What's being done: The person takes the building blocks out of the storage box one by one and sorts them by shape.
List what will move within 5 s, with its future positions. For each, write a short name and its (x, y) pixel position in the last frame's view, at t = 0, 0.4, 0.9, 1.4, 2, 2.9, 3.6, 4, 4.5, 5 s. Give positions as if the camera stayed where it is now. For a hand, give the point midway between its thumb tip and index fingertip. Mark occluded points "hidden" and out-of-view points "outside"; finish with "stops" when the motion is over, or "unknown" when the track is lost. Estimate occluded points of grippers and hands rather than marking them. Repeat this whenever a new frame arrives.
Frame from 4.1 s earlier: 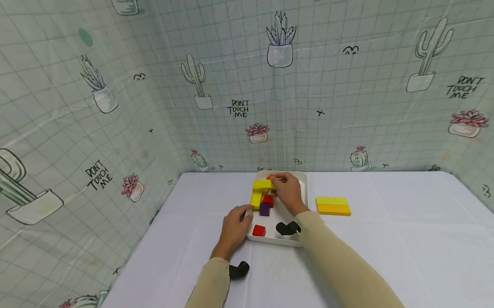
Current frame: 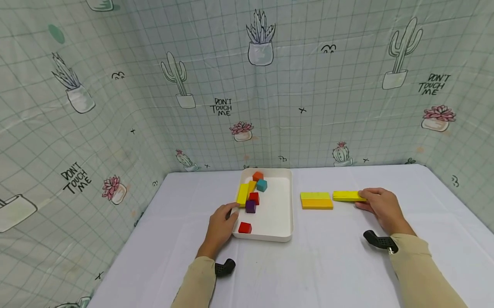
right hand: (360, 189) (360, 190) (358, 191) (358, 193) (357, 194) (359, 192) (338, 182) (313, 179) (292, 180) (270, 183)

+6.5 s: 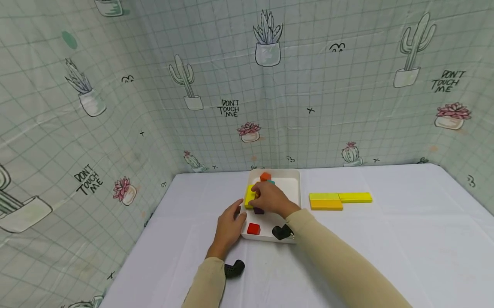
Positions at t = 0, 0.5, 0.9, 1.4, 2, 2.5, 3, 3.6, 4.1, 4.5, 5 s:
long yellow block: (250, 196) (249, 196) (250, 195) (250, 194) (251, 191) (251, 190) (252, 188) (253, 187) (252, 186) (253, 184) (257, 181)
right hand: (252, 196) (254, 200) (255, 204) (254, 201) (255, 200) (256, 201) (257, 189) (256, 194) (256, 195) (257, 192) (261, 192)

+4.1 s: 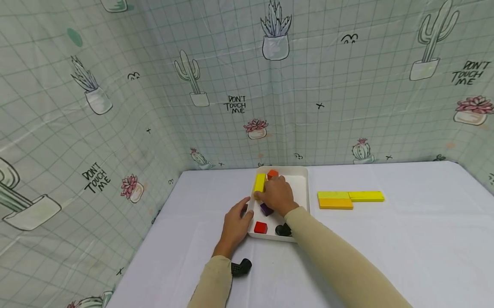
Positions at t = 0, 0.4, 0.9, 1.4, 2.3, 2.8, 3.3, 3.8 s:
long yellow block: (259, 184) (260, 182) (264, 179) (266, 178) (266, 169) (269, 165) (273, 169) (278, 178)
right hand: (263, 193) (264, 190) (268, 190) (268, 187) (274, 167) (279, 162) (285, 165) (285, 177)

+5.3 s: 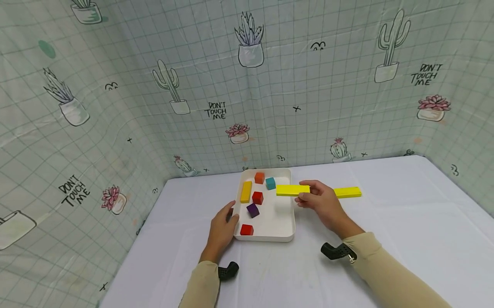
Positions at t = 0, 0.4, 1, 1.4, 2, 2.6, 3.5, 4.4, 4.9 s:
long yellow block: (293, 190) (304, 189) (315, 189) (328, 189) (347, 193) (355, 196) (349, 200) stops
right hand: (300, 188) (312, 187) (322, 187) (332, 186) (350, 187) (359, 190) (357, 193) (360, 198) (360, 198)

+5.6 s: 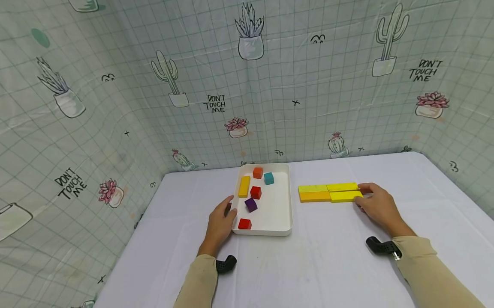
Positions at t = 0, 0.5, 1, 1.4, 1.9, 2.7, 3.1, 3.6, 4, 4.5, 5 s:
right hand: (357, 192) (357, 183) (324, 176) (298, 174) (273, 176) (253, 180) (249, 182) (246, 183) stops

